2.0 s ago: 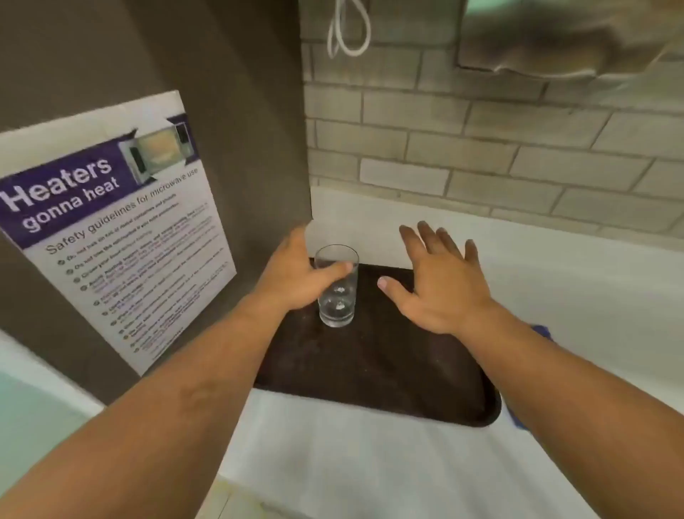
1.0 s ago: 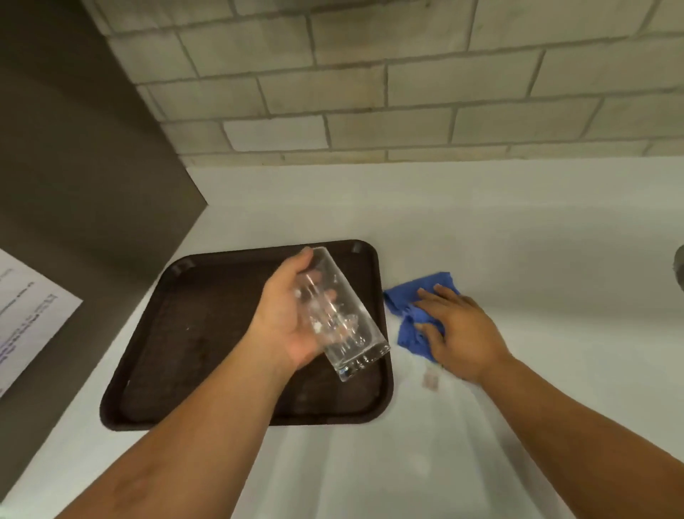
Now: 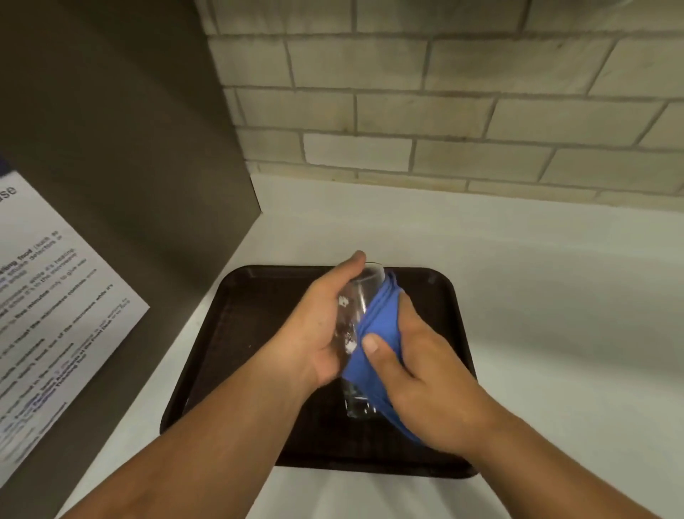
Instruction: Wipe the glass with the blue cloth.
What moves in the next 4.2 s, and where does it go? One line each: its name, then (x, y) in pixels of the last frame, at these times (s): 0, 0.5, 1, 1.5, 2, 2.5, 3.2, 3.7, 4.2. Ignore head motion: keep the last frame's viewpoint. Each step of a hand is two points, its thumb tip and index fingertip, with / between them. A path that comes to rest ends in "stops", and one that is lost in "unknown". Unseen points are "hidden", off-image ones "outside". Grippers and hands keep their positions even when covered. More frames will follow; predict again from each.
clear drinking glass: (356, 337) (362, 345) (370, 343) (374, 343) (365, 341) (357, 321) (351, 303) (364, 318) (364, 317)
blue cloth: (376, 337) (372, 310) (381, 305) (386, 294) (392, 312) (381, 346) (389, 346) (385, 289) (386, 289)
left hand: (370, 256)/(390, 292) (376, 253)/(400, 283) (382, 255)/(409, 285) (383, 254)/(409, 278) (364, 253)/(405, 289) (336, 240)/(380, 281) (337, 235)/(373, 275) (354, 244)/(397, 267) (355, 249)/(392, 278)
right hand: (370, 335)/(355, 305) (368, 300)/(362, 280) (380, 275)/(371, 284) (382, 273)/(371, 286) (375, 307)/(373, 284) (376, 305)/(364, 311) (376, 314)/(357, 323) (391, 244)/(377, 288) (374, 264)/(368, 280)

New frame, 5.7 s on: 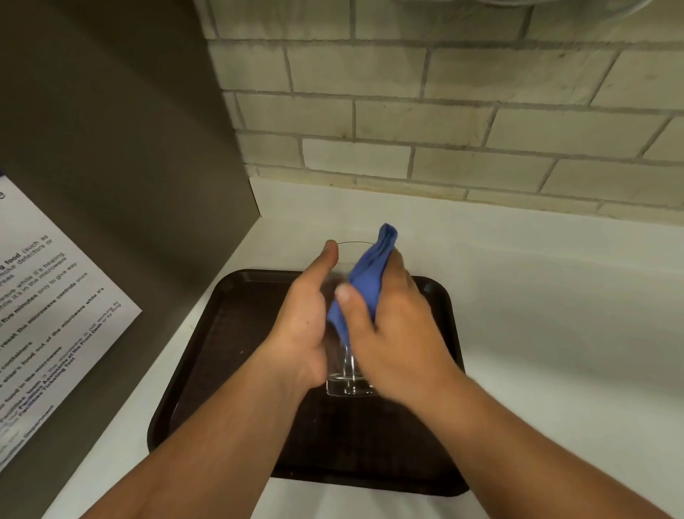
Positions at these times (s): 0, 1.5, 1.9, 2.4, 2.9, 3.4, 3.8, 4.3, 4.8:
clear drinking glass: (351, 319) (351, 309) (346, 314) (345, 302) (344, 310) (337, 297) (354, 307) (348, 301) (344, 312)
blue cloth: (364, 284) (376, 289) (371, 307) (374, 287) (365, 287) (354, 344) (376, 283) (365, 284) (359, 295)
left hand: (337, 241)/(381, 278) (313, 235)/(362, 271) (319, 240)/(358, 275) (312, 226)/(369, 268) (319, 235)/(366, 268) (311, 244)/(345, 275) (337, 239)/(374, 266) (314, 238)/(372, 260) (325, 242)/(364, 274)
right hand: (352, 275)/(356, 277) (382, 241)/(366, 285) (354, 283)/(354, 282) (372, 244)/(363, 292) (354, 246)/(358, 276) (348, 296)/(342, 303) (391, 233)/(370, 283) (367, 228)/(362, 283) (364, 252)/(357, 288)

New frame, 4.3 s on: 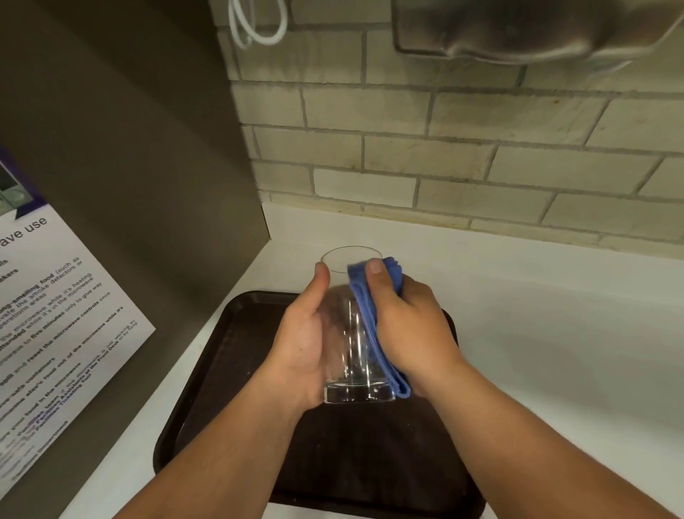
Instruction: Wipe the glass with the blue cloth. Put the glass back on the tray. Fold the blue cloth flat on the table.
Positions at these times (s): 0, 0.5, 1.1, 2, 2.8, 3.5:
clear drinking glass: (355, 326) (351, 337) (364, 328) (301, 335) (309, 344) (309, 344)
blue cloth: (372, 310) (366, 321) (384, 304) (414, 330) (444, 273) (578, 347)
left hand: (324, 265)/(378, 287) (335, 270)/(370, 300) (346, 260)/(376, 287) (323, 336)/(294, 291) (371, 215)/(378, 220) (540, 289)/(553, 289)
right hand: (375, 258)/(369, 309) (372, 280)/(363, 314) (393, 252)/(377, 299) (477, 287)/(403, 285) (538, 239)/(439, 230) (616, 324)/(638, 315)

